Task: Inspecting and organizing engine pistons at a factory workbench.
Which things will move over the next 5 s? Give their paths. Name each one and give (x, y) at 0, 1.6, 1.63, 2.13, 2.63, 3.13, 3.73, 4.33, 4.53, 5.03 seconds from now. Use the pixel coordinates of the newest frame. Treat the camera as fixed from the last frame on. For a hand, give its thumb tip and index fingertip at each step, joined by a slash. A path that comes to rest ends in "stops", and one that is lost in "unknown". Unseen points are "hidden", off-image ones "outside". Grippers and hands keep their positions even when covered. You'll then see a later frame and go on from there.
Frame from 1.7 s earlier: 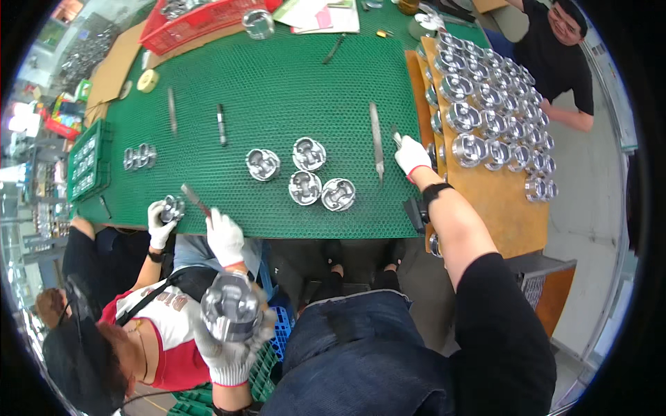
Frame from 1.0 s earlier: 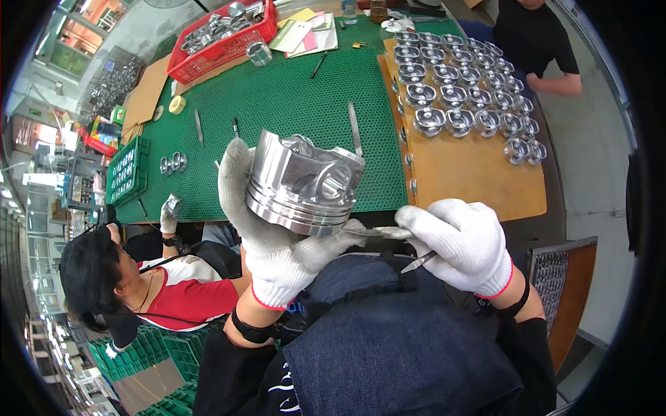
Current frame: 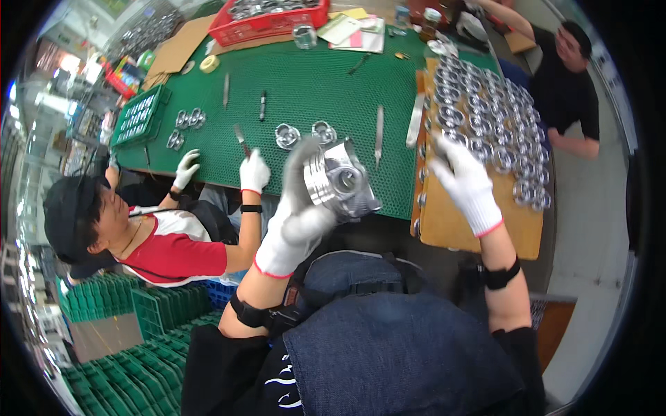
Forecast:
silver engine piston: (341, 181) (266, 156) stops
silver engine piston: (523, 193) (523, 193) (523, 193) (513, 200) (454, 136) (435, 162) (435, 144) (457, 157) (437, 143) (291, 186)
left hand: (325, 211)/(317, 143) (253, 218)/(254, 216) (263, 231)/(264, 229) (341, 207)/(333, 200) (464, 143)/(426, 109) (440, 236)/(402, 123) (373, 109)/(423, 113) (442, 248)/(444, 124) (432, 220)/(426, 110) (276, 183)/(280, 182)
right hand: (435, 168)/(437, 141) (510, 224)/(514, 215) (518, 216)/(523, 208) (509, 207)/(513, 203) (495, 180)/(482, 150) (462, 174)/(447, 158) (550, 125)/(527, 92) (461, 195)/(450, 183) (443, 179)/(427, 161) (462, 278)/(463, 269)

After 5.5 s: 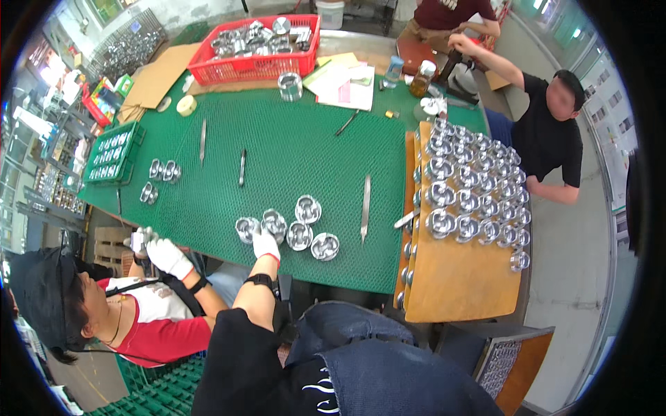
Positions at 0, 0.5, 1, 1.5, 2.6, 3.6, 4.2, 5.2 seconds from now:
silver engine piston: (519, 261) (519, 261) (519, 261) (519, 261) (519, 261) (519, 258) (504, 288) (465, 319)
left hand: (262, 225)/(258, 220) (277, 317)/(274, 317) (224, 247)/(225, 249) (216, 264)/(216, 261) (305, 329)/(303, 322) (386, 327)/(382, 322) (481, 305)/(452, 249) (438, 347)/(390, 247)
right hand: (453, 343)/(454, 340) (438, 282)/(437, 277) (437, 292)/(434, 286) (441, 299)/(437, 293) (461, 320)/(455, 314) (505, 263)/(511, 258) (481, 328)/(476, 302) (472, 289)/(465, 266)

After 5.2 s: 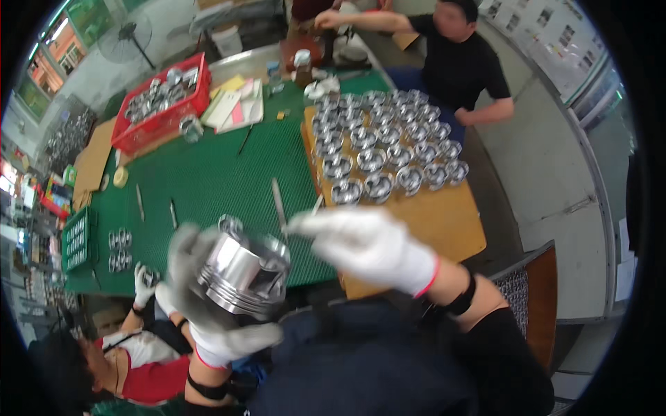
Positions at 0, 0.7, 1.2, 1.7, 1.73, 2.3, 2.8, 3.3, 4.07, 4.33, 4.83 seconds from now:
silver engine piston: (245, 272) (295, 285) (260, 277) (243, 275) (238, 275) (232, 275) (227, 276) stops
silver engine piston: (347, 191) (347, 191) (347, 191) (347, 191) (347, 191) (355, 191) (303, 237) (254, 269) (264, 286) (276, 295) (303, 290)
slim metal deburring scraper: hidden hidden hidden hidden hidden hidden (341, 215) (349, 243) (338, 252) (333, 256) (367, 260)
left hand: (264, 310)/(202, 228) (330, 320)/(285, 245) (247, 274)/(255, 268) (231, 271)/(235, 267) (227, 271)/(231, 267) (232, 273)/(221, 278) (306, 266)/(271, 225) (259, 289)/(246, 226) (296, 343)/(215, 252) (281, 309)/(264, 243) (336, 332)/(282, 256)
right hand: (327, 244)/(305, 223) (350, 270)/(332, 256) (378, 268)/(366, 259) (392, 306)/(387, 296) (390, 306)/(386, 296) (368, 203)/(367, 188) (330, 237)/(330, 231) (373, 247)/(342, 232) (343, 271)/(317, 254) (363, 260)/(335, 250) (339, 282)/(335, 276)

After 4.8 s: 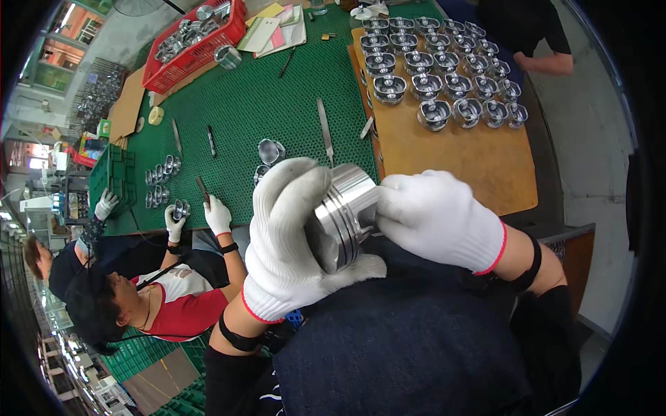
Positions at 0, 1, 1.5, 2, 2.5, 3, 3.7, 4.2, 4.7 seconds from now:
silver engine piston: (341, 215) (249, 153) (244, 176) (237, 171) hidden hidden hidden hidden hidden
silver engine piston: (434, 113) (434, 113) (434, 113) (435, 113) (316, 171) (344, 200) (314, 189) (319, 185) (211, 207)
slim metal deburring scraper: (417, 192) (438, 202) (440, 210) hidden hidden hidden hidden hidden (357, 140)
left hand: (376, 273)/(318, 171) (221, 153)/(252, 141) (251, 190)/(251, 181) (254, 221)/(255, 213) (319, 221)/(301, 136) (353, 263)/(327, 150) (328, 236)/(300, 147) (357, 245)/(305, 156) (177, 223)/(217, 188)
right hand: (386, 212)/(381, 204) (442, 206)/(440, 202) (439, 215)/(442, 210) (421, 130)/(430, 124) (392, 209)/(362, 176) (412, 199)/(387, 178) (405, 185)/(382, 171) (368, 208)/(345, 195) (355, 156)/(353, 147)

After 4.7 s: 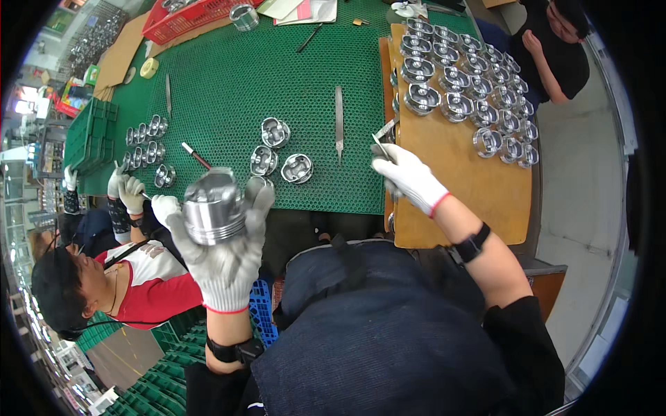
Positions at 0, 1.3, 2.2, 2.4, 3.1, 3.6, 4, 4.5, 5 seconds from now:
silver engine piston: (214, 206) (247, 183) (288, 207) (278, 207) (209, 164) (229, 153) (229, 153) (229, 153) hidden
silver engine piston: (421, 98) (421, 98) (421, 98) (421, 98) (421, 98) (422, 101) (371, 199) (456, 270) (407, 287)
white-handled utility knife: (384, 130) (346, 233) (444, 167) stops
slim metal deburring scraper: (381, 147) (367, 294) (420, 204) (424, 196) (420, 197) hidden hidden hidden hidden
left hand: (166, 219)/(222, 178) (293, 218)/(180, 153) (239, 260)/(260, 160) (192, 214)/(288, 139) (221, 166)/(221, 162) (244, 208)/(241, 194) (389, 246)/(339, 151) (420, 344)/(395, 168) (290, 268)/(363, 185)
right hand: (377, 165)/(373, 152) (382, 261)/(373, 256) (450, 190)/(449, 174) (427, 204)/(427, 192) (424, 207)/(428, 198) (429, 116)/(431, 106) (411, 214)/(401, 203) (474, 242)/(452, 224) (485, 236)/(476, 203)

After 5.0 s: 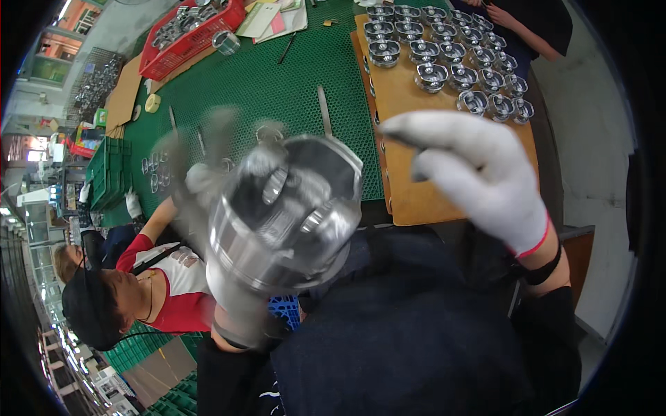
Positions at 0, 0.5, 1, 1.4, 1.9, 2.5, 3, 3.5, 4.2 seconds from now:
silver engine piston: (288, 211) (339, 207) (245, 150) (211, 134) (230, 156) (234, 164) (234, 164) (234, 164) hidden
silver engine piston: (472, 104) (472, 104) (472, 104) (472, 104) (472, 104) (472, 104) (418, 105) (358, 176) (277, 189)
slim metal deburring scraper: hidden hidden (407, 150) (421, 193) (426, 192) (439, 159) (453, 118) (444, 116) (415, 113)
left hand: (220, 214)/(279, 148) (368, 275)/(297, 154) (207, 155)/(290, 118) (192, 141)/(281, 105) (219, 160)/(227, 155) (228, 193)/(229, 190) (327, 176)/(302, 136) (375, 251)/(329, 119) (183, 186)/(266, 127)
right hand: (426, 175)/(395, 140) (403, 200)/(385, 180) (421, 165)/(406, 151) (427, 195)/(427, 190) (430, 196)/(431, 193) (464, 143)/(470, 130) (438, 132)/(432, 127) (448, 162)/(416, 144) (440, 135)/(406, 106)

